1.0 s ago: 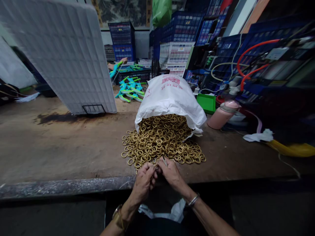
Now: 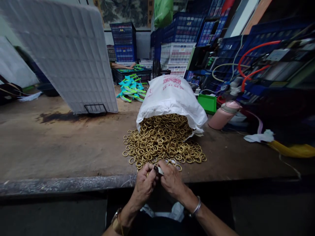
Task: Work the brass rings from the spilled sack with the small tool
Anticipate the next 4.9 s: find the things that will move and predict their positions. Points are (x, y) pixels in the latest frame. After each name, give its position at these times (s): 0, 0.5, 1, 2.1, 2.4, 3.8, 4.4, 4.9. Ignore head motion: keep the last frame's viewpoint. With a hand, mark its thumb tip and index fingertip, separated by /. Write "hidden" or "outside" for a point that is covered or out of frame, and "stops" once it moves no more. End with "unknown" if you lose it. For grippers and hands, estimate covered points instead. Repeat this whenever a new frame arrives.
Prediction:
small white-handled snipping tool: (159, 170) (163, 164) (164, 163) (161, 165) (162, 162) stops
left hand: (156, 167)/(155, 174) (154, 166)/(153, 171) (153, 165)/(152, 171) (153, 165)/(152, 167) (154, 166)/(153, 165) (153, 165)/(152, 170) (154, 166)/(154, 171) (154, 166)/(153, 172)
right hand: (164, 174)/(158, 171) (158, 162)/(160, 170) (156, 163)/(157, 167) (155, 162)/(156, 167) (155, 160)/(155, 165) (156, 162)/(157, 170) stops

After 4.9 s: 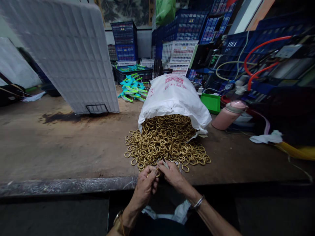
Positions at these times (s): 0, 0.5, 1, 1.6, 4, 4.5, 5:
small white-handled snipping tool: (165, 165) (167, 163) (161, 168) (162, 173) (184, 177) (184, 180) (190, 171)
right hand: (158, 164)/(159, 170) (162, 162)/(160, 166) (165, 172)/(159, 172) (164, 176)/(158, 176) (183, 177)/(177, 170) (183, 181)/(177, 173) (186, 170)/(180, 165)

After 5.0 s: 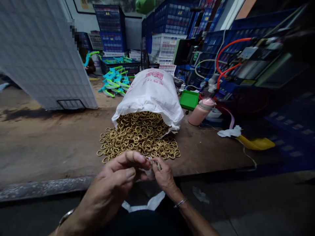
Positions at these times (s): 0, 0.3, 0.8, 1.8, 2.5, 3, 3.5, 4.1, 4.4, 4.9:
small white-handled snipping tool: (158, 165) (148, 166) (147, 166) (148, 175) (141, 181) (140, 180) (138, 180) (134, 165) (135, 165) (138, 171)
handful of brass rings: hidden hidden hidden (136, 179) (135, 180) (132, 180) (130, 179) (123, 184) (119, 188) (128, 173)
left hand: (130, 175)/(135, 166) (129, 181)/(130, 179) (136, 178)/(136, 176) (140, 179)/(139, 185) (138, 177)/(136, 181) (136, 177)/(134, 183) (133, 179)/(131, 186) (124, 178)/(125, 181) (121, 172)/(122, 181) (129, 172)/(130, 177)
right hand: (154, 165)/(150, 160) (149, 167)/(145, 159) (148, 167)/(145, 164) (139, 174)/(141, 179) (144, 182)/(140, 184) (144, 181)/(139, 180) (143, 182)/(137, 179) (138, 168)/(136, 164) (139, 167)/(136, 165) (131, 169)/(132, 174)

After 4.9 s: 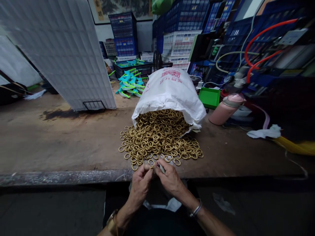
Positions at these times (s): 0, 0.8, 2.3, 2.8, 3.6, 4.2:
small white-handled snipping tool: (161, 168) (163, 168) (151, 162) (156, 171) (158, 168) (154, 173)
handful of brass rings: (152, 170) (153, 173) (139, 185) (148, 172) stops
left hand: (154, 169)/(154, 174) (153, 172)/(153, 178) (141, 170)/(142, 176) (146, 169)/(145, 174) (149, 171)/(151, 178) (149, 171)/(149, 180)
right hand: (154, 166)/(155, 170) (158, 165)/(158, 172) (156, 163)/(153, 162) (156, 171)/(153, 170) (152, 167)/(153, 173) (155, 176)/(153, 178)

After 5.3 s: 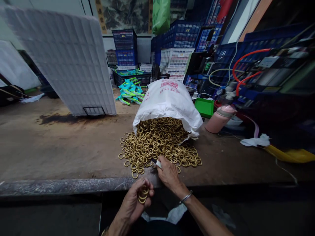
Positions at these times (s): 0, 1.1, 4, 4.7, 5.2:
small white-handled snipping tool: (157, 163) (159, 171) (165, 175) (164, 173) (159, 182)
handful of brass rings: (143, 194) (150, 178) (156, 175) (154, 185) (154, 183)
left hand: (145, 179)/(147, 182) (152, 177)/(152, 183) (160, 179)/(159, 179) (153, 183)/(154, 190) (157, 180)/(156, 188)
right hand: (161, 165)/(158, 164) (151, 172)/(154, 181) (158, 171)/(157, 174) (155, 175)/(154, 184) (164, 187)/(157, 184)

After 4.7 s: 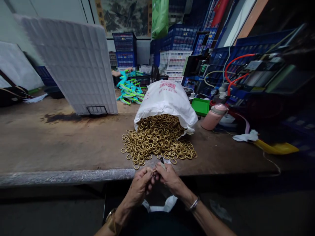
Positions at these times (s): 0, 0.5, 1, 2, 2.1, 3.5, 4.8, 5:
small white-handled snipping tool: (163, 163) (158, 172) (177, 162) (167, 167) (167, 167) (164, 162) stops
handful of brass rings: (154, 172) (154, 171) (153, 183) (153, 169) (153, 170) (154, 184) (154, 166) (154, 166)
left hand: (153, 170)/(154, 177) (156, 168)/(155, 175) (157, 169)/(159, 176) (161, 165)/(161, 171) (162, 167)/(162, 172) (159, 172)/(160, 180) (155, 164)/(154, 170) (155, 164)/(155, 171)
right hand: (155, 165)/(154, 173) (163, 176)/(156, 174) (177, 162)/(177, 161) (161, 165)/(162, 169) (161, 163)/(162, 170) (168, 165)/(163, 160) (157, 161)/(158, 167) (157, 162)/(158, 168)

